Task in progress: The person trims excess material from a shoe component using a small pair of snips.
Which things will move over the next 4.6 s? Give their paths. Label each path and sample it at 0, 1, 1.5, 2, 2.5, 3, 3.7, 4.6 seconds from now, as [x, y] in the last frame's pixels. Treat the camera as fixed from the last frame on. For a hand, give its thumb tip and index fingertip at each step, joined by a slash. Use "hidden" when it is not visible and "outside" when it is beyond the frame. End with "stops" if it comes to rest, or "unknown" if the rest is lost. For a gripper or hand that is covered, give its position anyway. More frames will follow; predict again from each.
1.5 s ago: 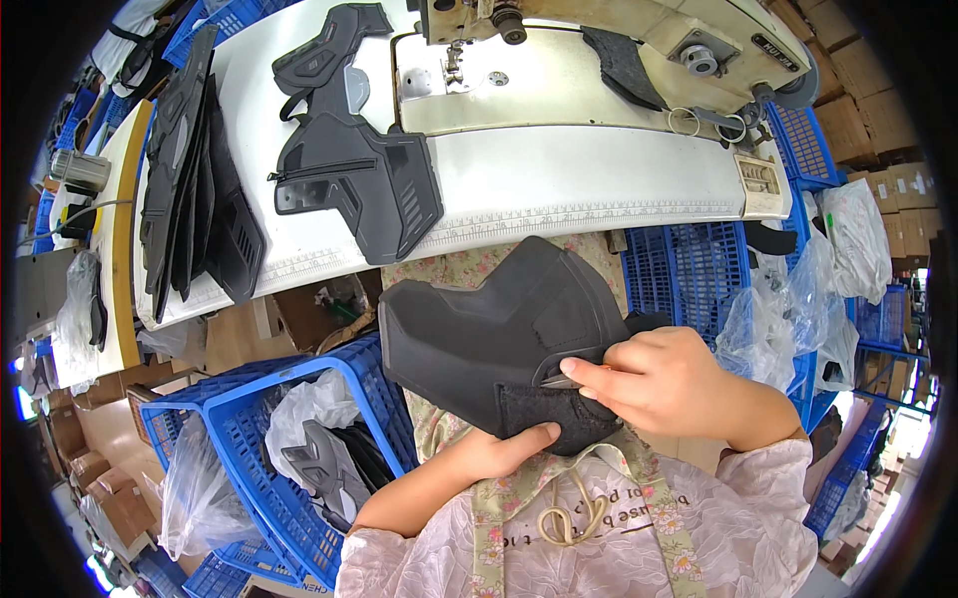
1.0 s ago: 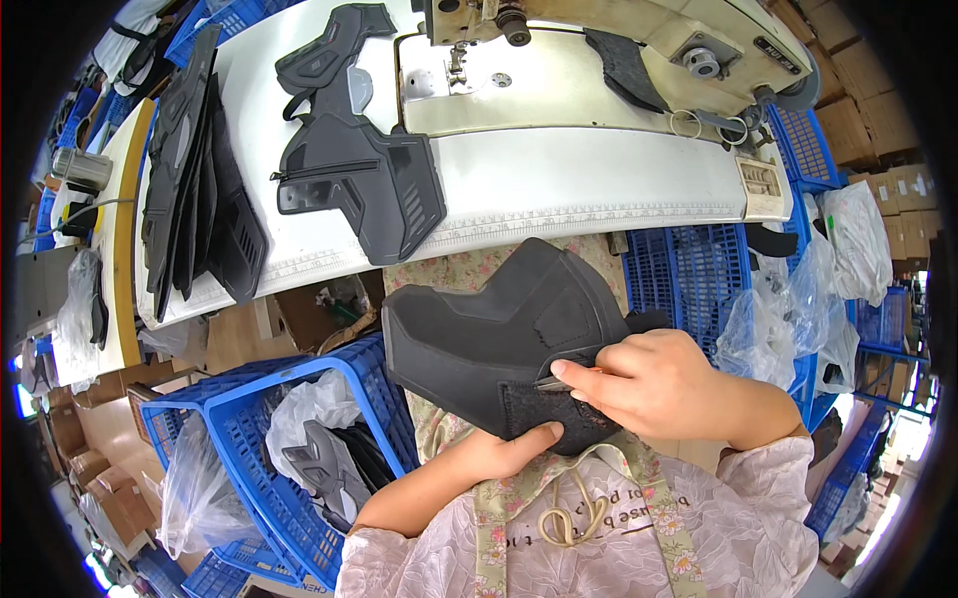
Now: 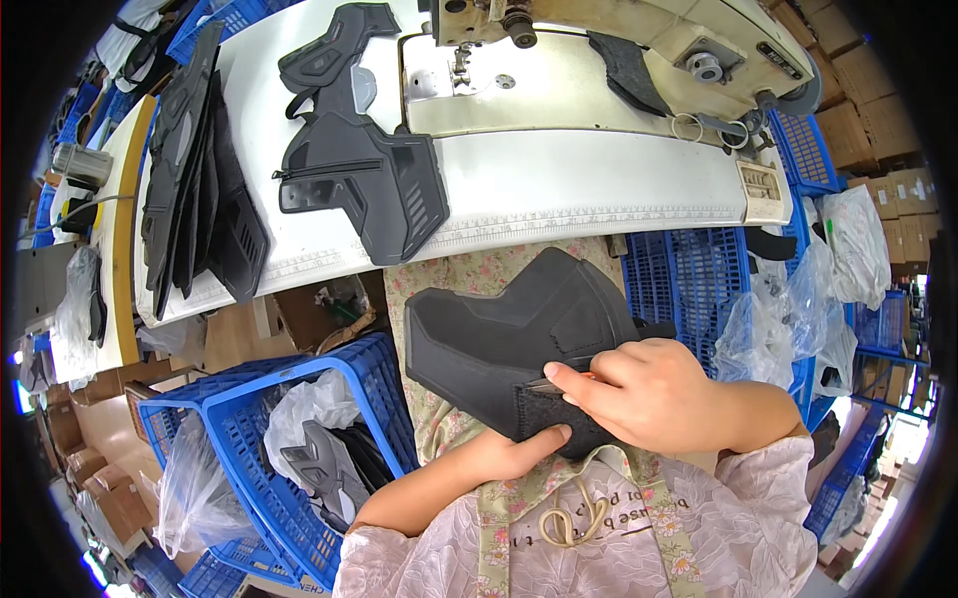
large black shoe upper panel: [522, 339] [445, 275] [511, 314] [539, 359] [536, 359] [537, 362] [542, 380] [537, 383]
small metal thread snips: [551, 386] [559, 373] [572, 447] [553, 363] [544, 365] [554, 367] [543, 370] [534, 369]
small curved black fabric piece: [560, 414] [508, 393] [429, 405] [450, 431] [447, 434] stops
left hand: [562, 434]/[580, 388] [497, 365]/[485, 306] [467, 392]/[483, 350] [496, 413]/[514, 383] [504, 414]/[518, 393] [507, 416]/[519, 397] [511, 419]/[528, 400] [514, 419]/[528, 397]
right hand: [601, 405]/[561, 372] [542, 390]/[554, 345] [570, 445]/[568, 409] [581, 376]/[557, 349] [574, 375]/[547, 349] [591, 371]/[559, 359] [590, 374]/[545, 363] [580, 379]/[536, 362]

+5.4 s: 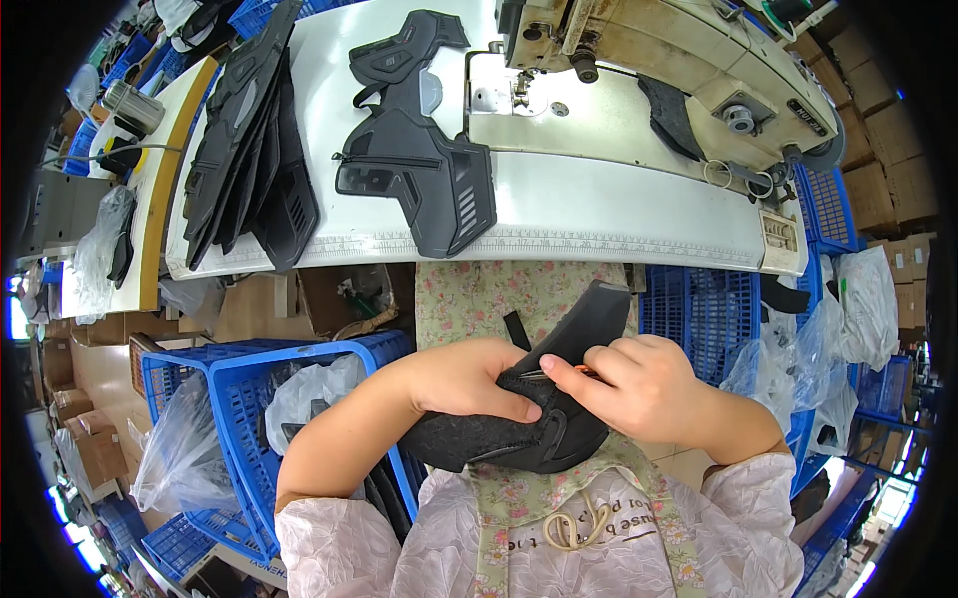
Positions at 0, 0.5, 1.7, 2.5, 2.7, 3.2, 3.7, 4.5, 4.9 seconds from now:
large black shoe upper panel: [555, 392] [553, 398] [557, 394] [561, 407] [560, 410] [567, 414] [572, 413] [557, 277] [588, 272]
small metal thread snips: [551, 372] [541, 373] [545, 376] [550, 384] [551, 386] [558, 388] [556, 387] [646, 316] [664, 322]
small curved black fabric piece: [464, 434] [468, 438] [471, 455] [478, 452] [478, 454] [482, 455] [486, 453] [476, 370] [504, 355]
left hand: [534, 419]/[543, 406] [532, 423]/[543, 401] [529, 442]/[543, 429] [532, 436]/[550, 427] [530, 439]/[550, 429] [534, 442]/[557, 425] [538, 440]/[561, 424] [486, 350]/[516, 319] [514, 323]/[528, 305]
right hand: [595, 388]/[553, 366] [585, 391]/[545, 363] [595, 391]/[549, 371] [598, 394]/[554, 373] [601, 394]/[555, 377] [605, 402]/[555, 380] [600, 394]/[560, 381] [647, 331]/[668, 324] [621, 321]/[624, 305]

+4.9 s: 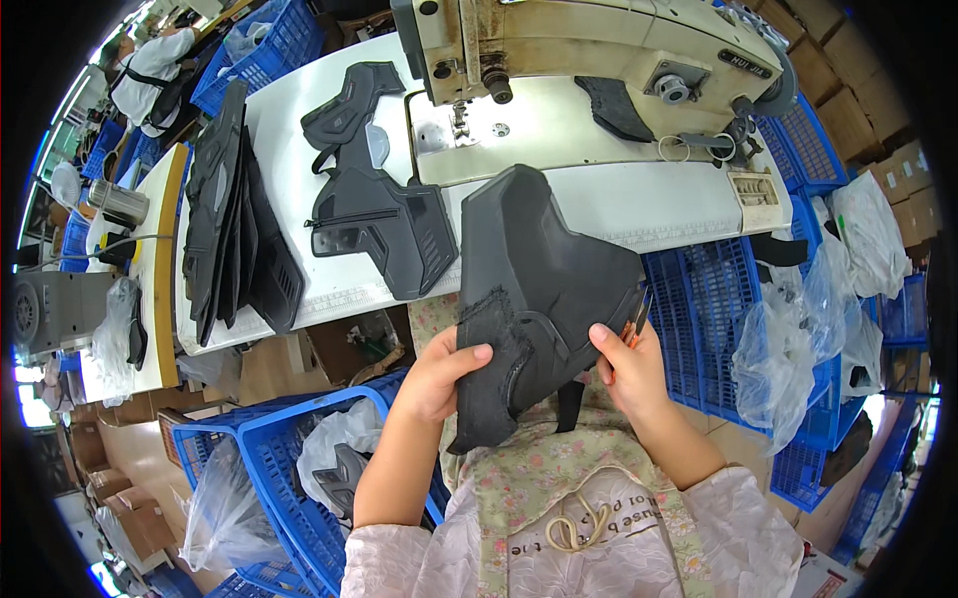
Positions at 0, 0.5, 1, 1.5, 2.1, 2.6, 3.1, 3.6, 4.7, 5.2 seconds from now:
large black shoe upper panel: [542, 287] [575, 286] [618, 292] [581, 281] [583, 266] stops
small metal thread snips: [641, 314] [654, 316] [685, 323] [633, 303] [554, 384] [590, 359] [583, 326] [512, 395] [406, 403] [415, 421]
small curved black fabric piece: [488, 377] [457, 371] [360, 371] [433, 350] [488, 346] [484, 339] [511, 373] [505, 406] [361, 391] [341, 377]
left hand: [489, 346]/[503, 326] [450, 354]/[452, 337] [325, 336]/[346, 347] [390, 337]/[402, 313] [456, 320]/[471, 314] [468, 341]/[465, 313] [504, 377]/[491, 373] [514, 396]/[493, 394] [329, 379]/[338, 364] [292, 370]/[308, 362]
right hand: [595, 323]/[598, 306] [611, 316]/[614, 309] [652, 314]/[652, 307] [614, 307]/[618, 310] [531, 405]/[535, 380] [554, 353]/[565, 360] [547, 323]/[554, 331] [530, 367]/[527, 352] [390, 424]/[420, 412] [415, 432]/[433, 419]

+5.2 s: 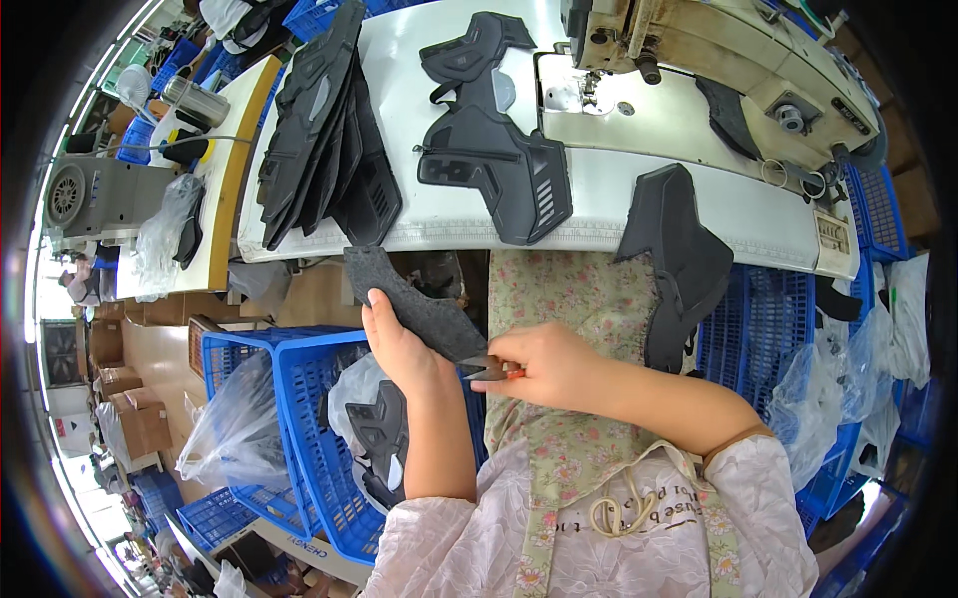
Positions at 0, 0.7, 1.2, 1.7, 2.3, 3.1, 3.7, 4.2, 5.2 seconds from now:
large black shoe upper panel: [678, 254] [678, 254] [678, 254] [678, 254] [678, 254] [699, 282] [715, 286] [690, 281] hidden
small metal thread snips: [491, 369] [488, 329] [606, 315] hidden hidden [734, 228] [766, 262] [744, 259] hidden
small curved black fabric piece: [419, 309] [329, 305] [516, 274] [849, 323] hidden hidden hidden hidden hidden
left hand: [368, 292]/[387, 287] [286, 302]/[300, 281] [466, 257]/[463, 233] [555, 301]/[551, 283] [616, 323]/[612, 311] [687, 292]/[678, 276] [682, 315]/[685, 301] [674, 294]/[669, 305] [459, 258]/[498, 288]
right hand: [489, 381]/[508, 371] [506, 344]/[499, 335] [600, 340]/[605, 310] [846, 347]/[853, 344] [736, 327]/[736, 320] [720, 226]/[737, 209] [737, 256]/[729, 260] [718, 252]/[706, 256] unknown

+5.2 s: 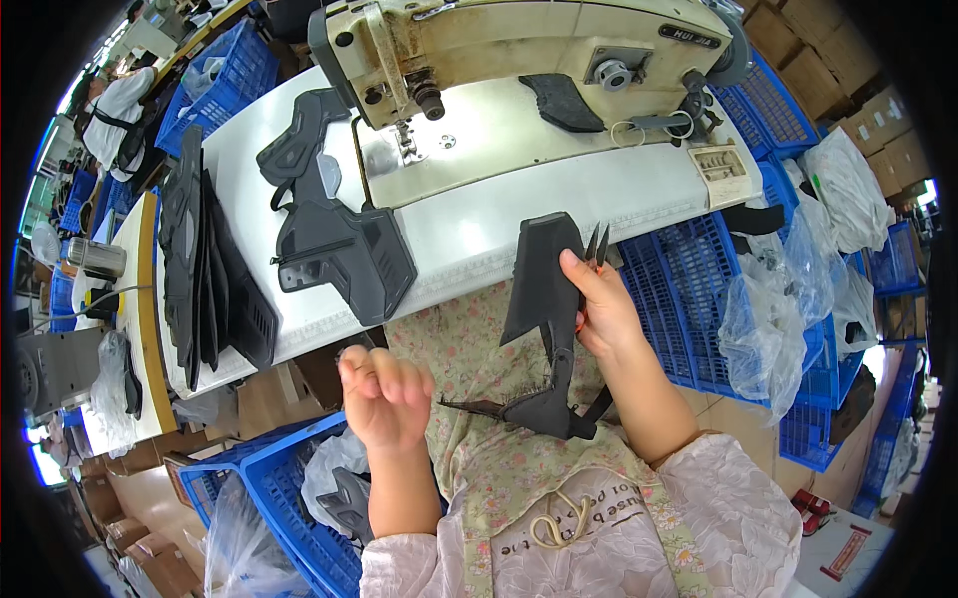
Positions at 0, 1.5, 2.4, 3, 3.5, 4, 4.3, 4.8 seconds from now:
large black shoe upper panel: hidden [572, 291] [563, 292] [577, 274] [565, 287] [569, 308] [585, 308] [587, 318]
small metal thread snips: hidden [638, 233] [645, 241] [666, 231] [655, 244] [653, 248] [662, 233] [675, 230]
left hand: [319, 363]/[359, 378] [525, 410]/[520, 413] [544, 399]/[540, 394] [480, 398]/[475, 399] [377, 375]/[400, 394] [524, 420]/[527, 410] [528, 422]/[523, 421] [539, 429]/[543, 415]

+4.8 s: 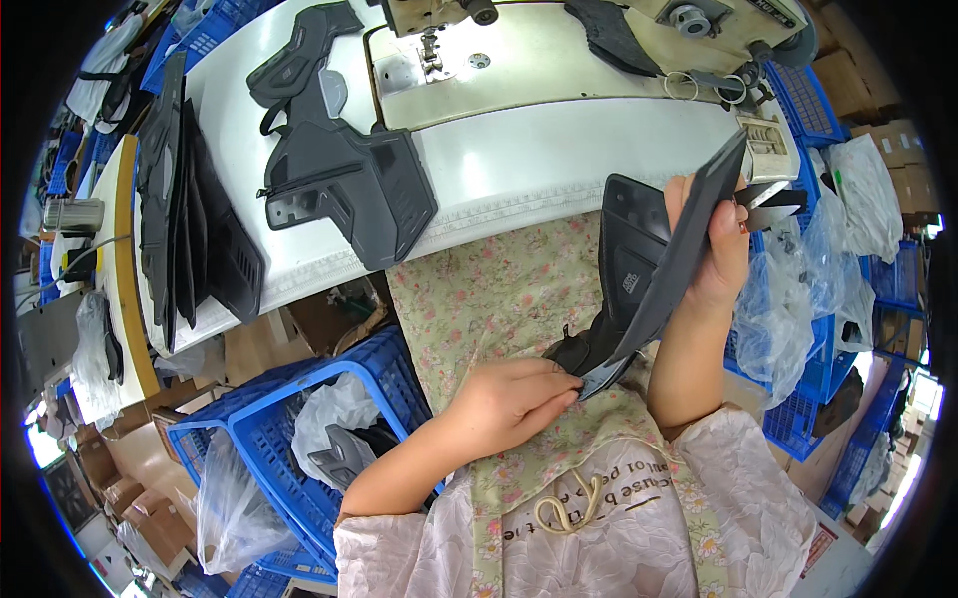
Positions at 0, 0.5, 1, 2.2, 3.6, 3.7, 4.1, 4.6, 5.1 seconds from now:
large black shoe upper panel: [647, 284] [648, 283] [668, 290] [650, 282] [704, 297] [707, 298] [707, 305] stops
small metal thread snips: [765, 206] [771, 206] [793, 217] [787, 286] [830, 282] [827, 284] [823, 300] stops
left hand: [567, 400]/[574, 384] [564, 394]/[565, 383] [455, 370]/[453, 363] [300, 297]/[290, 276] [500, 360]/[495, 348] [533, 362]/[532, 345] [546, 368]/[538, 363] [538, 369]/[535, 368] [551, 385]/[538, 387]
right hand: [728, 198]/[708, 196] [738, 195]/[717, 197] [776, 223]/[754, 201] [724, 274]/[747, 218] [808, 262]/[787, 260] [801, 262]/[783, 257] [795, 289]/[785, 263] [804, 290]/[791, 268] [802, 291]/[792, 274]

